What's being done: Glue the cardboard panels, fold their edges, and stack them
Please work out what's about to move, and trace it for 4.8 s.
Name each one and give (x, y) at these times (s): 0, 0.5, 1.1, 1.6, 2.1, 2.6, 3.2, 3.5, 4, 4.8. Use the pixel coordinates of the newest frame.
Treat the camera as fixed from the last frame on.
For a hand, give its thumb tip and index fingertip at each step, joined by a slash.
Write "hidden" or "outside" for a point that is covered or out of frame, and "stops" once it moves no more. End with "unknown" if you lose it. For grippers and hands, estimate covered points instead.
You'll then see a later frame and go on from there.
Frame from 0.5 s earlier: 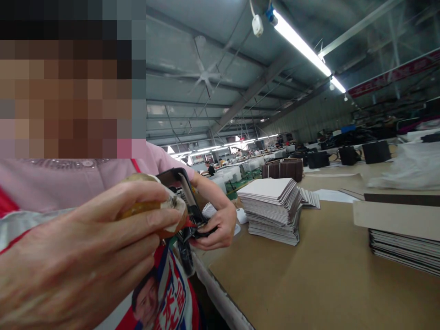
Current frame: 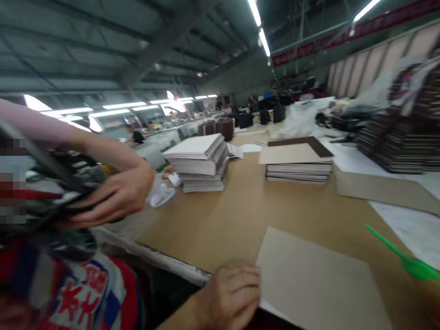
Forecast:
amber glue bottle with green nozzle: hidden hidden (298, 284) (297, 284) (293, 280) (291, 269) (294, 272) (297, 263) (303, 240) (307, 235)
beige cardboard panel: (318, 286) (321, 299) (309, 287) (308, 286) (308, 286) (309, 285) (308, 283) (309, 285) (311, 284) (314, 284)
left hand: (257, 305)/(262, 294) outside outside outside outside outside outside outside (317, 327)/outside (316, 323)/outside

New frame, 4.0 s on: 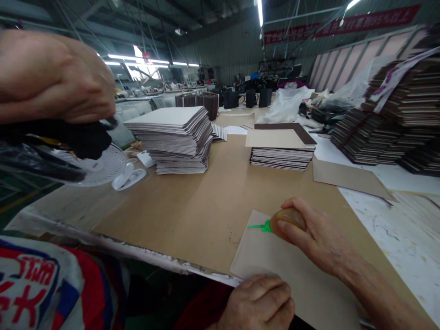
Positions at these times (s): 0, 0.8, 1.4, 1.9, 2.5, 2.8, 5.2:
amber glue bottle with green nozzle: (285, 223) (289, 217) (289, 222) (286, 238) (284, 245) (281, 261) (383, 255)
right hand: (281, 219)/(283, 214) (286, 212)/(288, 208) (286, 219)/(288, 214) (283, 233)/(284, 227) (278, 242)/(279, 234) (278, 261)/(278, 249) (378, 247)/(380, 242)

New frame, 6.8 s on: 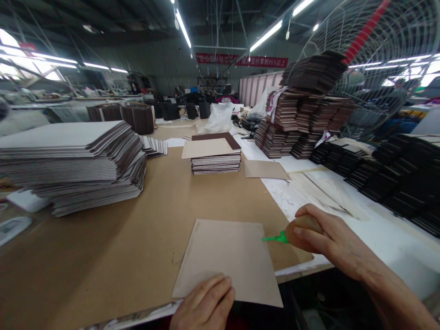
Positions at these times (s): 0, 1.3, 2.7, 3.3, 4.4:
amber glue bottle with green nozzle: (301, 232) (315, 254) (329, 279) (330, 281) (342, 305)
right hand: (299, 227)/(298, 225) (308, 247)/(310, 245) (322, 270)/(322, 266) (323, 274)/(322, 267) (329, 296)/(328, 287)

